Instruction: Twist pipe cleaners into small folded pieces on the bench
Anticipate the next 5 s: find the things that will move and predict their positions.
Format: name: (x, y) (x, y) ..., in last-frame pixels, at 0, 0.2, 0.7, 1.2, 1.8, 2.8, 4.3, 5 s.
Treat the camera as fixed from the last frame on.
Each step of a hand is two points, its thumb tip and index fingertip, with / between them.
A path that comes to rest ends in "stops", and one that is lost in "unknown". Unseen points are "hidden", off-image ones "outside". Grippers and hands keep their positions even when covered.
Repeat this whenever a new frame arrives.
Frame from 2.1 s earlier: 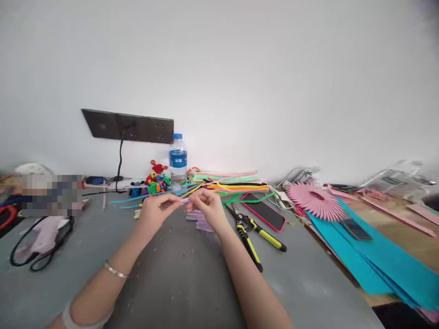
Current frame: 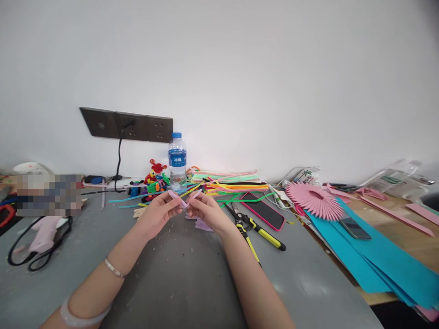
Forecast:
left hand: (182, 198)/(180, 201) (182, 199)/(180, 201) (186, 201)/(181, 201) (183, 198)/(180, 199) (185, 200)/(182, 199) (189, 206)/(183, 205) (193, 208)/(192, 221) (187, 207)/(184, 222)
right hand: (189, 200)/(190, 204) (192, 198)/(192, 201) (187, 203)/(190, 203) (186, 202)/(190, 203) (188, 201)/(190, 203) (190, 203)/(192, 204) (192, 198)/(197, 198) (193, 198)/(194, 197)

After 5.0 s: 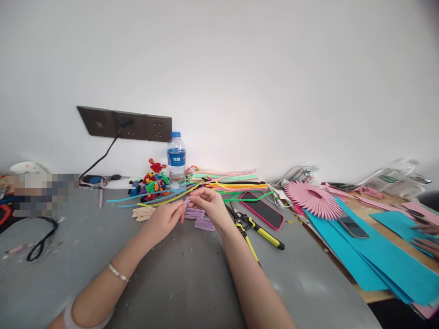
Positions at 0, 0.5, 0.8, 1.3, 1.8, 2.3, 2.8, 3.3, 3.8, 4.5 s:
left hand: (185, 206)/(183, 222) (184, 203)/(184, 200) (180, 201)/(181, 200) (182, 203)/(182, 201) (182, 202)/(181, 199) (183, 200)/(186, 200) (186, 203)/(189, 206) (188, 206)/(191, 210) (183, 198)/(184, 203) (174, 190)/(174, 197)
right hand: (191, 197)/(192, 197) (192, 198)/(194, 201) (189, 204)/(190, 198) (188, 209)/(186, 197) (191, 200)/(190, 194) (189, 199)/(190, 199) (189, 199)/(189, 198) (190, 198)/(188, 199) (188, 201)/(190, 202) (192, 194)/(192, 199)

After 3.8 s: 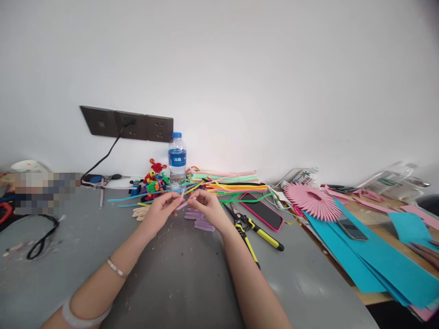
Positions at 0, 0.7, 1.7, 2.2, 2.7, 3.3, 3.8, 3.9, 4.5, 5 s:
light purple pipe cleaner: (184, 204) (184, 201) (188, 203) (183, 190) (185, 200) (175, 192) (171, 190) (173, 186) (190, 197) (197, 205)
left hand: (184, 198)/(184, 203) (175, 190)/(175, 196) (180, 195)/(179, 202) (156, 179)/(156, 183) (186, 199)/(185, 203) (178, 193)/(176, 196) (178, 194)/(175, 192) (180, 196)/(175, 196) (187, 206)/(185, 203) (181, 197)/(175, 197)
right hand: (188, 201)/(191, 202) (193, 194)/(192, 199) (209, 183)/(209, 187) (209, 185)/(211, 187) (192, 195)/(194, 197) (185, 207)/(179, 212) (187, 203)/(179, 209) (190, 200)/(182, 204) (185, 200)/(188, 203) (185, 202)/(182, 204)

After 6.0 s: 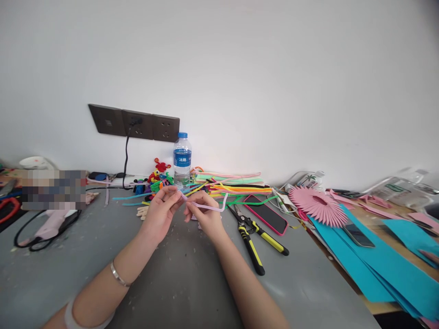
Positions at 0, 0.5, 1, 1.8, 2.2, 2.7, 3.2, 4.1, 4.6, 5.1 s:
light purple pipe cleaner: (199, 205) (200, 200) (196, 194) (199, 196) (201, 197) (203, 200) (203, 209) (199, 198) stops
left hand: (181, 192)/(175, 190) (184, 193)/(184, 192) (186, 195)/(182, 196) (190, 204)/(189, 201) (191, 205)/(190, 204) (194, 209)/(198, 212) (197, 222)/(196, 225) (191, 207)/(198, 201) (187, 201)/(188, 200) (188, 203)/(183, 204)
right hand: (186, 203)/(189, 204) (193, 198)/(194, 200) (194, 195)/(195, 196) (193, 200)/(196, 199) (195, 197)/(199, 198) (198, 204)/(200, 205) (199, 223)/(198, 218) (196, 202)/(199, 203) (195, 198)/(198, 197) (200, 195)/(206, 197)

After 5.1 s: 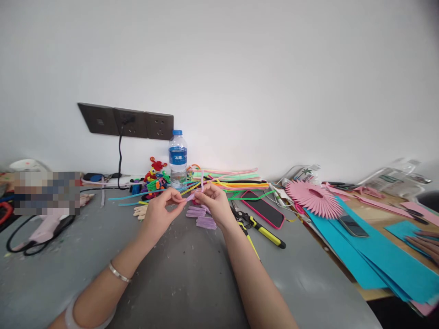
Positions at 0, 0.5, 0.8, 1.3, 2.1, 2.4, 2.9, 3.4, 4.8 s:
light purple pipe cleaner: (195, 195) (192, 197) (191, 199) (190, 201) (191, 204) (192, 212) (192, 205) stops
left hand: (184, 201)/(179, 202) (190, 205)/(187, 208) (191, 209)/(186, 212) (191, 208)/(192, 214) (189, 213)/(191, 219) (193, 220)/(195, 226) (191, 215)/(192, 224) (191, 210)/(185, 207) (192, 208)/(186, 210)
right hand: (196, 193)/(202, 195) (191, 198)/(192, 197) (190, 202)/(192, 201) (189, 201)/(192, 203) (191, 201)/(194, 206) (191, 211)/(193, 212) (195, 205)/(191, 206) (194, 205)/(192, 207) (197, 205)/(198, 206)

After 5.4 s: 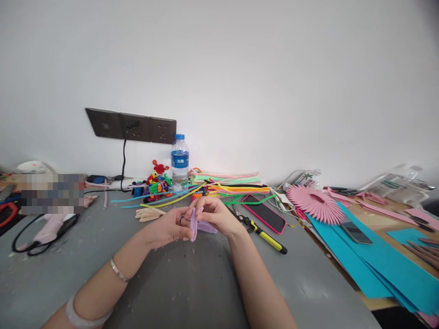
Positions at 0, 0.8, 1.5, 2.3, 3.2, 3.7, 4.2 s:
light purple pipe cleaner: (193, 223) (193, 209) (190, 201) (191, 204) (191, 210) (187, 214) (184, 208)
left hand: (197, 236)/(196, 222) (195, 211)/(192, 216) (190, 209)/(190, 216) (190, 211)/(195, 217) (195, 217)/(194, 221) (195, 209)/(192, 216) (190, 204)/(189, 209)
right hand: (196, 217)/(198, 215) (194, 201)/(198, 201) (193, 198)/(197, 200) (196, 199)/(200, 199) (193, 202)/(197, 201) (191, 201)/(193, 199) (189, 200)/(185, 198)

